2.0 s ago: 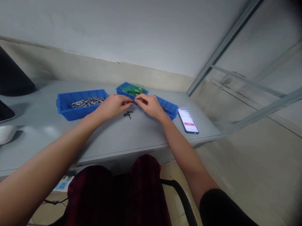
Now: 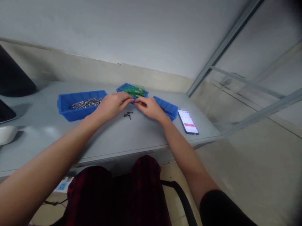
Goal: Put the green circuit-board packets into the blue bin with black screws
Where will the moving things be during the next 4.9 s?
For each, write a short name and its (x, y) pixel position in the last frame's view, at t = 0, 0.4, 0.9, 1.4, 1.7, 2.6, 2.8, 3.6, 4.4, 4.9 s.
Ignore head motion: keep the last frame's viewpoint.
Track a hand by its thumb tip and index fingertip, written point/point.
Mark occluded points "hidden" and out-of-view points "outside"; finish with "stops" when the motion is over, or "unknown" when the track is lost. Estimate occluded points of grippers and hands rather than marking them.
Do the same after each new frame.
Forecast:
small black screw: hidden hidden hidden hidden hidden hidden hidden hidden (129, 108) (135, 104)
left hand: (131, 100)/(133, 100) (131, 101)/(133, 102) (132, 101)/(132, 101) (132, 103)/(133, 103) (133, 106)/(132, 107) (137, 101)/(136, 103) (137, 100)/(137, 104) (127, 116)/(125, 119) (128, 110)/(128, 112) (131, 104)/(133, 103)
right hand: (135, 104)/(135, 107) (134, 106)/(134, 109) (137, 103)/(136, 106) (138, 100)/(136, 102) (135, 103)/(134, 105) (134, 102)/(134, 102) (135, 102)/(135, 103) (157, 99)/(158, 102) (138, 105)/(137, 106) (137, 105)/(135, 106)

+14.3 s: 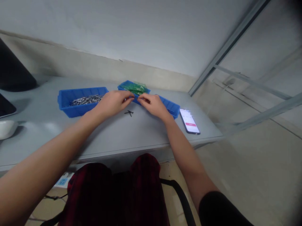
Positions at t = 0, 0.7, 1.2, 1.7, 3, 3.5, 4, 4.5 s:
small black screw: (136, 97) (145, 93) (161, 96) hidden hidden hidden hidden hidden
small black screw: (131, 112) (131, 112) (129, 113) (132, 104) (136, 99) stops
small black screw: (131, 114) (131, 114) (131, 114) (134, 115) (124, 114) stops
small black screw: (127, 113) (127, 113) (125, 113) (124, 113) (132, 126) stops
left hand: (132, 100)/(134, 98) (132, 107)/(133, 104) (126, 113)/(127, 117) (130, 106)/(132, 106) (132, 100)/(132, 101) stops
right hand: (139, 99)/(137, 102) (147, 94)/(146, 97) (160, 95)/(162, 99) (140, 100)/(140, 102) (138, 101)/(137, 102) stops

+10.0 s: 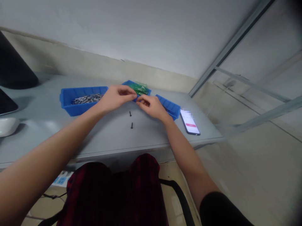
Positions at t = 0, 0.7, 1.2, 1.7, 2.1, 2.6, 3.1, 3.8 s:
small black screw: (137, 97) (137, 95) (138, 96) (159, 94) (162, 102) hidden hidden hidden
small black screw: (130, 114) (130, 114) (130, 114) (130, 113) (130, 113) (132, 109) (137, 98) (139, 97)
left hand: (136, 96)/(136, 97) (137, 94)/(138, 93) (137, 97)/(139, 96) (132, 114)/(132, 113) (131, 117)/(131, 116) (131, 111)/(133, 114) (133, 101)/(137, 99) (134, 101)/(136, 99)
right hand: (137, 104)/(137, 105) (137, 101)/(136, 100) (139, 98)/(139, 101) (161, 94)/(160, 97) (162, 102)/(161, 104) (145, 97)/(143, 98) (139, 100)/(138, 104) (140, 98)/(140, 101)

